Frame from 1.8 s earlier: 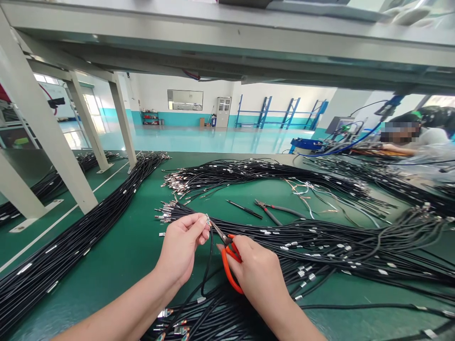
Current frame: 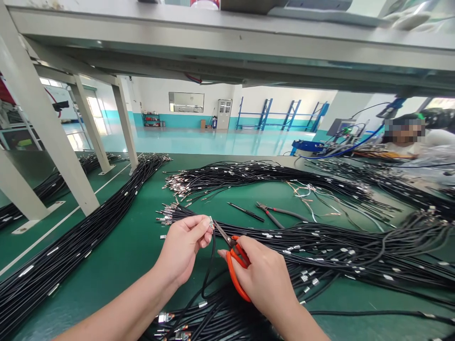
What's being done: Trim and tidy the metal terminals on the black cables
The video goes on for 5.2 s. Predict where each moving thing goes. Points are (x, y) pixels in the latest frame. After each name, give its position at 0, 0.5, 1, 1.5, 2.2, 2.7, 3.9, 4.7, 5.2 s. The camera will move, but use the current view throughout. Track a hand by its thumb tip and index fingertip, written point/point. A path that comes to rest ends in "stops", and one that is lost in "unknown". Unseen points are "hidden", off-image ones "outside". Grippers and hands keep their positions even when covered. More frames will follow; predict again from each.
orange-handled scissors: (233, 253) (234, 253) (234, 255) (233, 258) (247, 251) (241, 257) (257, 247) (256, 248) (264, 240)
black cable with metal terminal: (210, 263) (209, 263) (213, 265) (213, 268) (215, 266) (219, 267) (231, 266) (223, 250) (216, 241)
left hand: (215, 218)/(215, 229) (214, 218)/(213, 228) (218, 222)/(217, 233) (218, 226)/(215, 234) (219, 224)/(218, 235) (228, 229)/(229, 247) (243, 251)/(242, 263) (234, 245)/(232, 252) (226, 237)/(226, 229)
right hand: (227, 248)/(238, 257) (229, 249)/(239, 257) (229, 248)/(239, 257) (235, 248)/(238, 257) (226, 239)/(232, 255) (220, 247)/(224, 257) (239, 233)/(244, 247) (238, 235)/(248, 252) (245, 229)/(254, 243)

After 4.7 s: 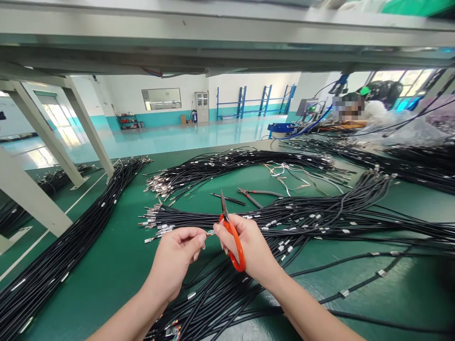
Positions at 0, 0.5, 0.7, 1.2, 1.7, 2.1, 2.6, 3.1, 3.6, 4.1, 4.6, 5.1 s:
orange-handled scissors: (229, 232) (237, 222) (225, 233) (197, 266) (207, 244) (237, 220) (233, 226) (230, 227) (238, 220) (237, 221) stops
black cable with metal terminal: (199, 241) (193, 233) (173, 259) hidden hidden hidden hidden hidden hidden hidden hidden hidden
black cable with metal terminal: hidden hidden hidden hidden (163, 231) (191, 216) (218, 236) (216, 234) (214, 233) (213, 234) (214, 234) (209, 231)
left hand: (209, 234)/(209, 240) (201, 228)/(203, 220) (178, 259)/(190, 249) (135, 329)/(161, 319) (148, 232)/(151, 236) (169, 190)/(176, 198) (222, 233)/(218, 248) unknown
right hand: (211, 223)/(223, 238) (219, 217)/(229, 228) (215, 230)/(218, 236) (209, 267)/(202, 270) (202, 247)/(205, 249) (225, 218)/(229, 220) (215, 222)/(225, 220) (217, 223)/(226, 224) (218, 215)/(230, 220) (218, 218)/(230, 221) (217, 217)/(229, 223) (216, 219)/(226, 221)

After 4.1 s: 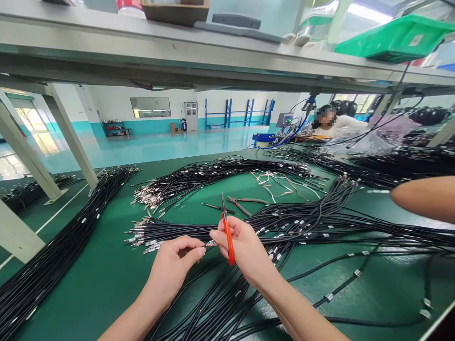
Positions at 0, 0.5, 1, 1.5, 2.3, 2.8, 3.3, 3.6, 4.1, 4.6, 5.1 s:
orange-handled scissors: (227, 232) (227, 234) (225, 234) (217, 244) (221, 254) (221, 255) (222, 255) (222, 255) (221, 256) (221, 256) (220, 248)
black cable with metal terminal: (204, 247) (205, 247) (199, 245) (198, 254) (194, 259) (195, 260) (194, 260) (195, 261) (194, 261) (194, 260) (192, 255)
left hand: (208, 248)/(208, 249) (206, 246)/(210, 248) (196, 239)/(198, 238) (205, 248)/(208, 256) (201, 251)/(202, 258) (202, 256)/(204, 263) (202, 256)/(203, 264) (202, 257)/(203, 264) (203, 256)/(202, 264) (202, 253)/(202, 262) (200, 248)/(201, 258)
right hand: (209, 230)/(221, 232) (208, 230)/(220, 234) (206, 232)/(217, 232) (202, 241)/(211, 243) (208, 261)/(221, 252) (208, 261)/(224, 254) (209, 261)/(225, 255) (208, 262)/(225, 255) (208, 262)/(225, 255) (207, 260)/(226, 256) (202, 247)/(209, 251)

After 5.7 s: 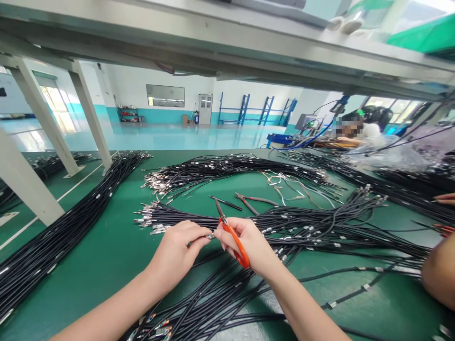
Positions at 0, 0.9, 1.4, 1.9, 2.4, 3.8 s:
orange-handled scissors: (231, 236) (211, 256) (200, 264) (226, 228) (212, 235) (233, 223)
black cable with metal terminal: (207, 238) (168, 294) hidden hidden hidden hidden
left hand: (206, 236)/(216, 234) (157, 271)/(158, 268) (176, 314)/(189, 289) (184, 320)/(189, 296) (175, 306)/(186, 295) (191, 198)/(198, 202)
right hand: (212, 229)/(221, 237) (205, 259)/(204, 260) (202, 268)/(203, 271) (228, 232)/(223, 232) (220, 236)/(209, 233) (223, 222)/(225, 223)

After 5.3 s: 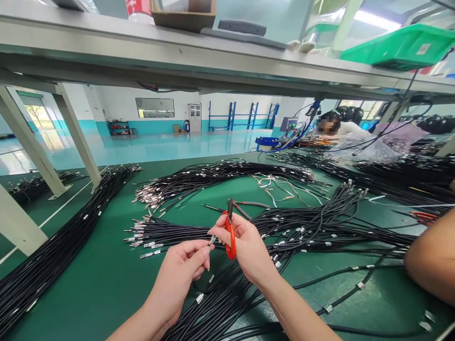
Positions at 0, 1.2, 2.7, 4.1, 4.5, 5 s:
orange-handled scissors: (230, 232) (223, 235) (206, 277) (201, 245) (211, 239) (227, 231)
black cable with metal terminal: (209, 246) (208, 250) (157, 295) hidden hidden hidden
black cable with metal terminal: hidden hidden hidden hidden (169, 232) (207, 247)
left hand: (213, 245)/(216, 252) (213, 250)/(212, 250) (147, 295)/(158, 287) (171, 324)/(183, 319) (165, 222)/(173, 221) (216, 251)/(214, 251)
right hand: (214, 229)/(217, 225) (216, 234)/(215, 234) (201, 288)/(198, 284) (205, 247)/(200, 247) (203, 238)/(208, 240) (209, 230)/(216, 229)

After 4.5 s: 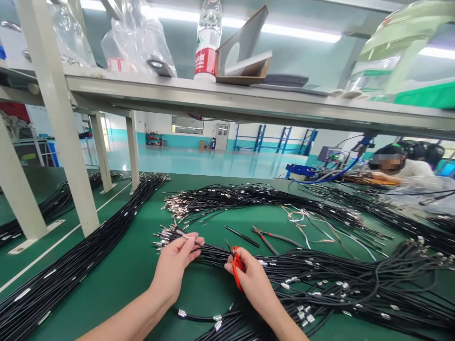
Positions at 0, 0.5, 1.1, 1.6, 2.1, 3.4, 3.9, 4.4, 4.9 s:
orange-handled scissors: (235, 264) (256, 261) (256, 261) (254, 263) (253, 263) (220, 273) (220, 269) (241, 264) (251, 264)
black cable with metal terminal: (199, 246) (234, 272) (235, 268) (233, 267) (232, 268) (186, 301) hidden hidden hidden
black cable with metal terminal: hidden hidden hidden hidden hidden hidden hidden (209, 247) (230, 263)
left hand: (198, 236)/(202, 236) (242, 278)/(240, 277) (236, 270)/(241, 265) (234, 269)/(236, 263) (233, 269)/(235, 262) (168, 293)/(177, 301) outside (208, 244)/(214, 244) (236, 276)/(231, 288)
right hand: (227, 261)/(232, 264) (238, 254)/(244, 256) (240, 252)/(246, 253) (239, 256)/(247, 259) (238, 255)/(248, 261) (226, 278)/(219, 277) (229, 271)/(220, 270) (230, 263)/(234, 265) (234, 257)/(240, 256)

